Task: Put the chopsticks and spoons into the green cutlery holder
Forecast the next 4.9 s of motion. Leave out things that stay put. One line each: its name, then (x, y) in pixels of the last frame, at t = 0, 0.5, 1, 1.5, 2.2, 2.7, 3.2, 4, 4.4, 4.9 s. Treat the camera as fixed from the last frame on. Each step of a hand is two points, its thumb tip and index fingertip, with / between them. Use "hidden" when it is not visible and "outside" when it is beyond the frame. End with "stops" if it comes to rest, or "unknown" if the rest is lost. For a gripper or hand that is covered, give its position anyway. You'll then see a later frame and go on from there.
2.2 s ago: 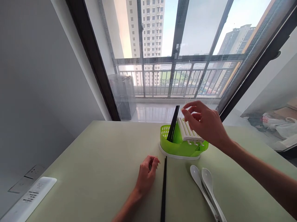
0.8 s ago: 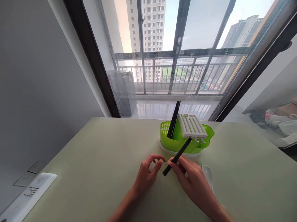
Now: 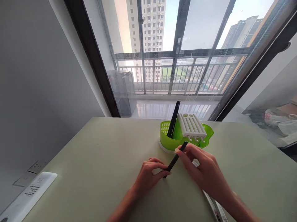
pair of black chopsticks: (175, 159) (205, 110) (168, 120) (168, 120) (171, 118) (171, 118) (171, 118) hidden hidden hidden
white soup spoon: (218, 207) (218, 207) (218, 207) (218, 207) (218, 207) (216, 195) (224, 195) (178, 125) (173, 134) (175, 139)
left hand: (170, 173)/(170, 170) (168, 169)/(167, 164) (165, 166)/(166, 166) (164, 165)/(165, 167) stops
right hand: (179, 154)/(180, 158) (226, 89)/(223, 99) (169, 106)/(173, 112) (171, 105)/(172, 104) unknown

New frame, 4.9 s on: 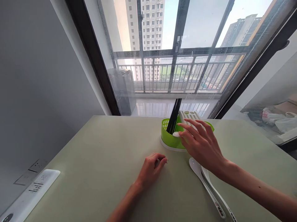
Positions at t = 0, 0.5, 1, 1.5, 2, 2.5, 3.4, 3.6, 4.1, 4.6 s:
white soup spoon: (217, 191) (217, 191) (217, 191) (220, 188) (190, 150) (169, 125) (168, 131) stops
white soup spoon: (206, 186) (206, 186) (206, 186) (206, 186) (206, 186) (206, 186) (206, 186) (206, 186) (206, 186) (211, 194)
left hand: (166, 159)/(167, 162) (166, 159)/(167, 162) (166, 159)/(167, 163) (166, 159)/(167, 163) (166, 159)/(167, 162) (166, 159)/(167, 163) (166, 159)/(167, 164) (166, 160)/(168, 165) (185, 164)/(184, 160) (208, 169)/(209, 173)
right hand: (183, 135)/(180, 137) (203, 151)/(201, 147) (204, 163)/(198, 159) (207, 162)/(209, 168) unknown

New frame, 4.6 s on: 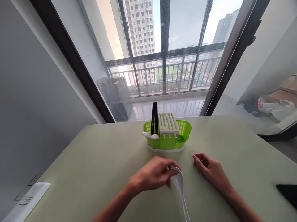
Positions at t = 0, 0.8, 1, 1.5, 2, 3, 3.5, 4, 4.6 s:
green cutlery holder: (167, 136) (167, 136) (167, 136) (167, 136) (167, 136) (199, 126) stops
white soup spoon: (182, 195) (141, 124) (144, 129) (179, 117) stops
left hand: (178, 171)/(182, 174) (135, 122)/(140, 121) (140, 126)/(144, 127) (139, 132)/(141, 126) (123, 149)/(121, 144) (122, 152)/(123, 151) (125, 154)/(126, 154) (139, 173)/(136, 175) (138, 171)/(135, 176)
right hand: (194, 158)/(193, 161) (193, 158)/(192, 161) (193, 158)/(192, 161) (194, 158)/(193, 157) (180, 147)/(180, 141) (211, 136)/(215, 128) (177, 154)/(177, 152) (165, 155)/(164, 156) (165, 156)/(163, 156)

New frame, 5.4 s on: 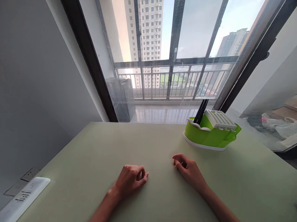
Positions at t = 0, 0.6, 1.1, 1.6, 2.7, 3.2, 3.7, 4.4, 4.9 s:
green cutlery holder: (211, 133) (211, 133) (211, 133) (211, 133) (211, 133) (205, 133) (199, 134) (173, 140) (170, 141)
right hand: (175, 161)/(173, 161) (175, 160)/(172, 161) (175, 160)/(172, 161) (175, 160)/(172, 161) (213, 148)/(228, 139) unknown

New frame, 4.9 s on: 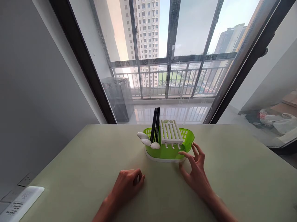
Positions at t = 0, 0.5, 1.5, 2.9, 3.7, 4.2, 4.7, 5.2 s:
bundle of black chopsticks: (155, 125) (155, 125) (155, 125) hidden (84, 201) (85, 203) (83, 211) (83, 211)
left hand: (142, 176)/(138, 183) (141, 176)/(137, 183) (145, 116)/(143, 114) unknown
right hand: (181, 163)/(179, 154) (185, 161)/(184, 154) (181, 170)/(184, 177) (180, 169)/(180, 175) stops

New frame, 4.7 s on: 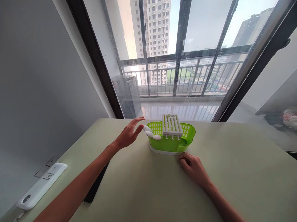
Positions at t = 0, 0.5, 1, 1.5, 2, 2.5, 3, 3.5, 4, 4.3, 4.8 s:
white soup spoon: (157, 138) (157, 138) (157, 138) (157, 138) (158, 135) (158, 129) (134, 125) (121, 165) (122, 169) stops
white soup spoon: (149, 134) (149, 134) (149, 134) (149, 134) (142, 133) (136, 132) (130, 131) (112, 171) (113, 175) stops
white soup spoon: (147, 129) hidden hidden hidden hidden hidden hidden hidden (109, 185) (109, 180) (109, 177)
left hand: (143, 125)/(146, 120) (151, 122)/(157, 119) (158, 122)/(162, 120) (163, 139)/(161, 129) (162, 139)/(160, 135) (160, 131)/(158, 128) (126, 113)/(125, 124) (128, 149)/(120, 155) (129, 154)/(120, 159) stops

